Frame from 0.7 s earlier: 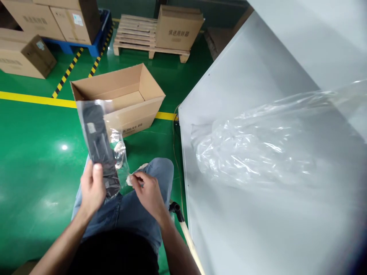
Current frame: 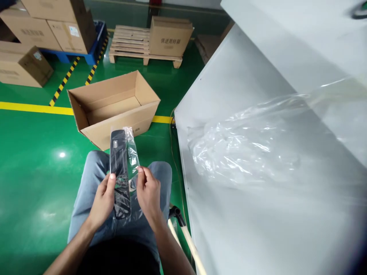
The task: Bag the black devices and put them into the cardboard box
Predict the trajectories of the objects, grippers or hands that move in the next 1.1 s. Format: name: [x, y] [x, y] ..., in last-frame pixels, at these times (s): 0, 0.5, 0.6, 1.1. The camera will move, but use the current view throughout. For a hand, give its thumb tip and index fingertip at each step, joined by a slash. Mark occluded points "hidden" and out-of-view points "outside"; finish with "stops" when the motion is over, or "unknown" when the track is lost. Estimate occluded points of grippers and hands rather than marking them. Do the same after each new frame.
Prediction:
black device in clear plastic bag: [121, 173] [125, 181] [123, 182] [122, 185]
left hand: [113, 170]/[120, 175] [120, 171]/[121, 168] [128, 176]/[122, 168] [126, 177]/[126, 175]
right hand: [140, 169]/[135, 167] [141, 178]/[133, 176] [140, 181]/[131, 177] [152, 174]/[144, 175]

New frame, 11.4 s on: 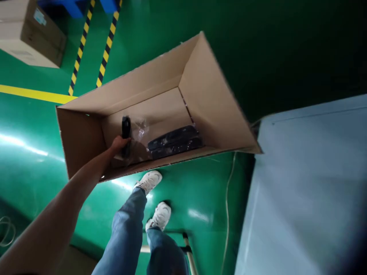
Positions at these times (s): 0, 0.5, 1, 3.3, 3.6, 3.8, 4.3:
black device in clear plastic bag: hidden [114, 139] outside outside outside outside outside

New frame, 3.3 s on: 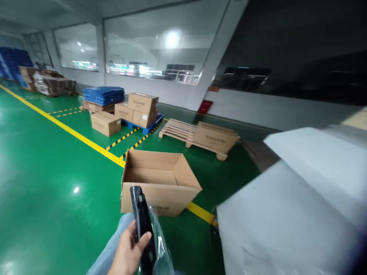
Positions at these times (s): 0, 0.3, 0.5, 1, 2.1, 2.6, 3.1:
black device in clear plastic bag: [144, 228] [144, 231] [139, 232] [133, 237] outside outside [138, 261]
left hand: [154, 232]/[152, 225] [156, 234]/[150, 234] [149, 228]/[142, 232] [141, 232]/[134, 236] outside outside outside/[135, 270]

